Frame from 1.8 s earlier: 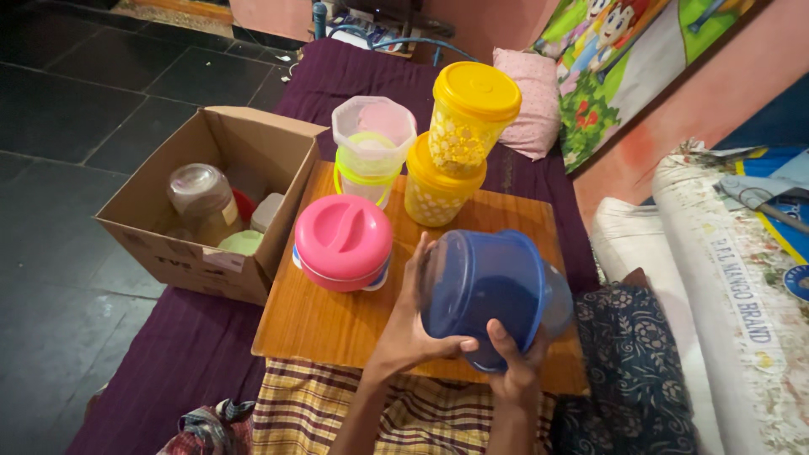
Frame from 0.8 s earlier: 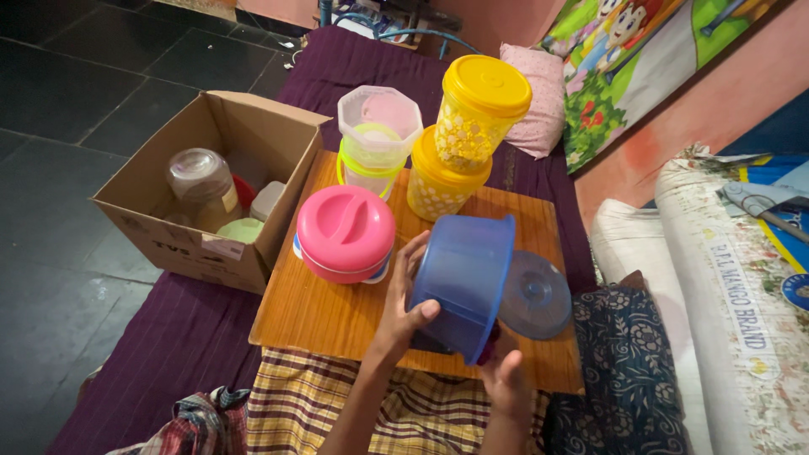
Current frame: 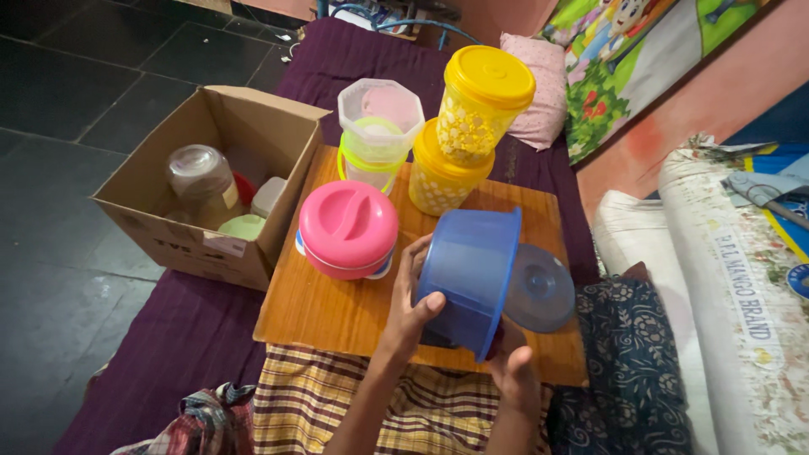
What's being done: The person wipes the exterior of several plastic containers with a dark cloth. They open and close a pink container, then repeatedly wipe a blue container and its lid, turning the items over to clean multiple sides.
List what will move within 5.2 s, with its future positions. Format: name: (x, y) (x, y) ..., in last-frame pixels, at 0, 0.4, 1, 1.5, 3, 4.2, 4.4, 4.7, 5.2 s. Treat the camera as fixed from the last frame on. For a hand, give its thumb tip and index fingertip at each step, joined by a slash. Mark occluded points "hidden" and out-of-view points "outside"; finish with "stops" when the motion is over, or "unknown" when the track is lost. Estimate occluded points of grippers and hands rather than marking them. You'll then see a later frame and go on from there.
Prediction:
translucent blue plastic container: (469, 281) (454, 276) (466, 279) (472, 285) (542, 345) (527, 348) (522, 348) (521, 344) (481, 308)
dark maroon cloth: (496, 340) (481, 345) (484, 339) hidden hidden hidden hidden (580, 337) (519, 328)
left hand: (440, 299)/(431, 237) (408, 284)/(429, 244) (428, 282)/(435, 243) (435, 296)/(443, 246) (523, 363)/(515, 284) (503, 360)/(504, 292) (495, 351)/(506, 297) (497, 355)/(504, 287) (438, 326)/(451, 266)
right hand: (532, 352)/(478, 304) (521, 336)/(464, 326) (501, 314)/(475, 305) (444, 360)/(455, 331) (509, 305)/(569, 285) (565, 297)/(573, 270) (564, 301)/(580, 274) (558, 292)/(588, 268) (517, 303)/(520, 297)

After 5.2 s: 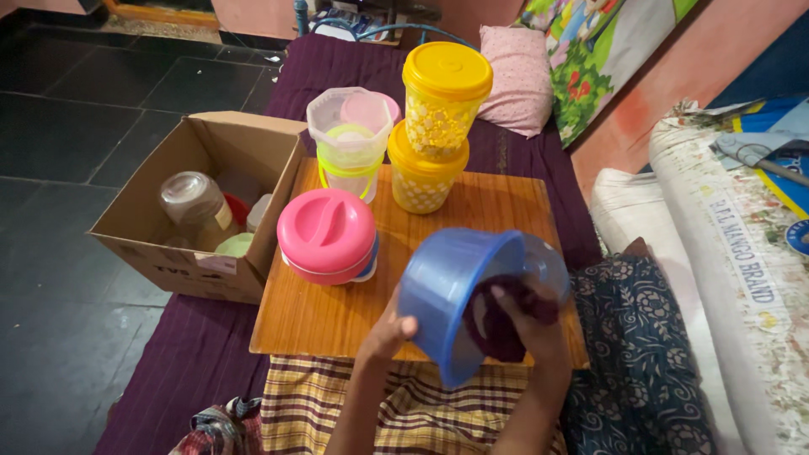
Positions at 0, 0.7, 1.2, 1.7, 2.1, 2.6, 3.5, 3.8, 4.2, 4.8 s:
translucent blue plastic container: (460, 301) (501, 281) (494, 296) (481, 281) (494, 298) (481, 293) (481, 278) (483, 291) (483, 301) (469, 286)
dark maroon cloth: (502, 317) (534, 306) (525, 315) (515, 312) (508, 310) (501, 308) (509, 307) (498, 312) (508, 314) (475, 300)
left hand: (413, 322)/(427, 262) (471, 292)/(442, 237) (460, 323)/(461, 260) (461, 312)/(424, 257) (475, 338)/(474, 260) (461, 326)/(428, 255) (458, 302)/(442, 237) (480, 325)/(471, 255) (462, 332)/(471, 265) (453, 321)/(425, 265)
right hand: (497, 292)/(501, 286) (539, 301)/(538, 263) (530, 278)/(585, 249) (477, 284)/(483, 261) (512, 277)/(521, 259) (527, 265)/(537, 251) (502, 279)/(517, 249) (488, 285)/(493, 261) (521, 262)/(538, 249) (486, 277)/(511, 257)

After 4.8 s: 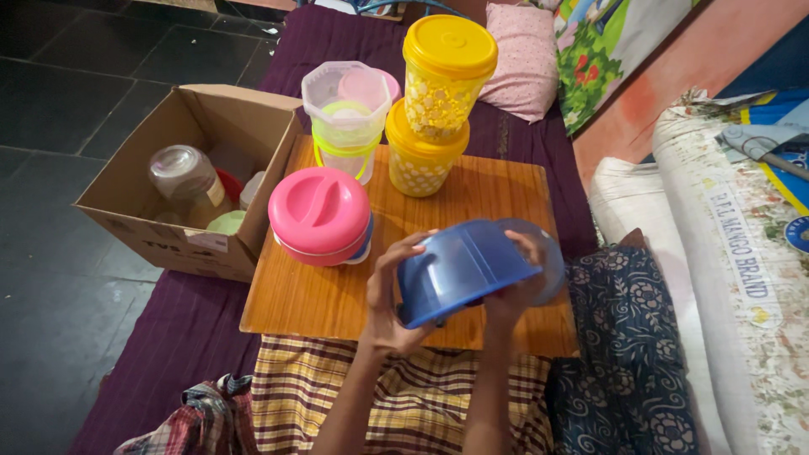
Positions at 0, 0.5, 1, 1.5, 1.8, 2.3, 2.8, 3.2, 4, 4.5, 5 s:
translucent blue plastic container: (463, 270) (439, 247) (473, 275) (469, 281) (469, 283) (429, 248) (454, 258) (460, 277) (448, 266) (420, 251) (414, 252)
dark maroon cloth: (470, 285) (449, 276) hidden hidden hidden (448, 281) (488, 279) (486, 281) (468, 293) (459, 290) (461, 295)
left hand: (444, 305)/(417, 247) (416, 275)/(370, 225) (466, 307)/(452, 235) (442, 308)/(446, 248) (443, 308)/(426, 255) (380, 287)/(348, 250) (427, 271)/(389, 221) (445, 287)/(414, 228) (427, 287)/(399, 247) (387, 275)/(348, 253) (379, 280)/(341, 254)
right hand: (480, 262)/(507, 243) (457, 255)/(463, 246) (490, 265)/(490, 244) (488, 261)/(502, 243) (505, 262)/(518, 249) (450, 266)/(460, 260) (496, 254)/(514, 245) (485, 265)/(511, 249) (480, 248)/(505, 239) (496, 260)/(466, 263) (454, 273)/(456, 274)

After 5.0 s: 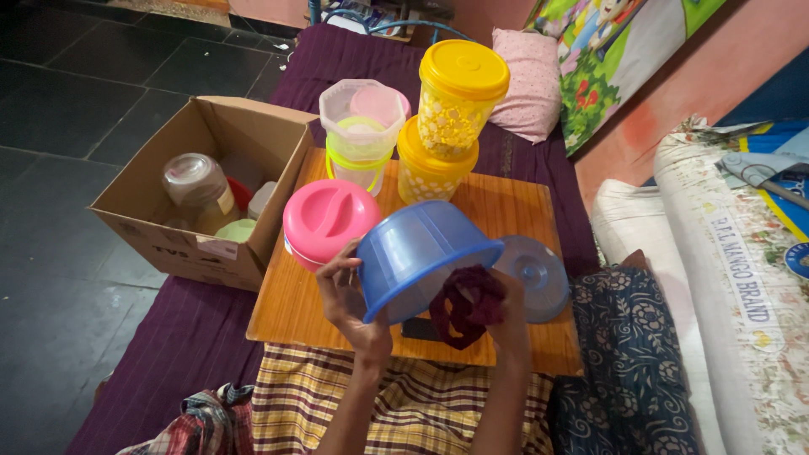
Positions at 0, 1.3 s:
translucent blue plastic container: (423, 260) (447, 269)
left hand: (391, 287)/(354, 260) (417, 295)/(379, 277)
right hand: (460, 283)/(462, 284) (483, 278)/(479, 287)

